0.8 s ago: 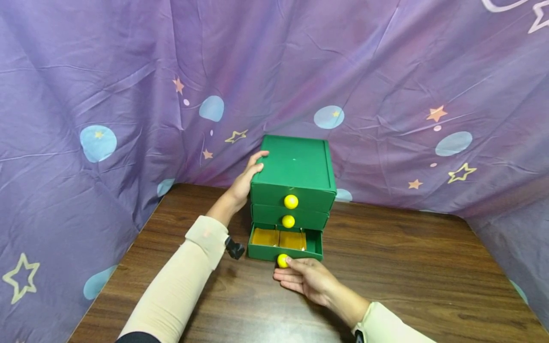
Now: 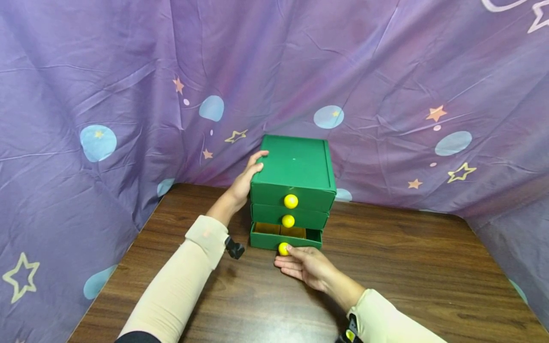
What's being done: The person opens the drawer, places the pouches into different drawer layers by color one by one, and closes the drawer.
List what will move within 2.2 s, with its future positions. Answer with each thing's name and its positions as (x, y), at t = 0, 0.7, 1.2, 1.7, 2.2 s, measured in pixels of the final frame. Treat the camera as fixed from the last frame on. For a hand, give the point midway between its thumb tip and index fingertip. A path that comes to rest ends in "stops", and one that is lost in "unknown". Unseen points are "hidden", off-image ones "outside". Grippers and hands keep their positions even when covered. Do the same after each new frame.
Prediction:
right hand: (291, 247) (292, 238) stops

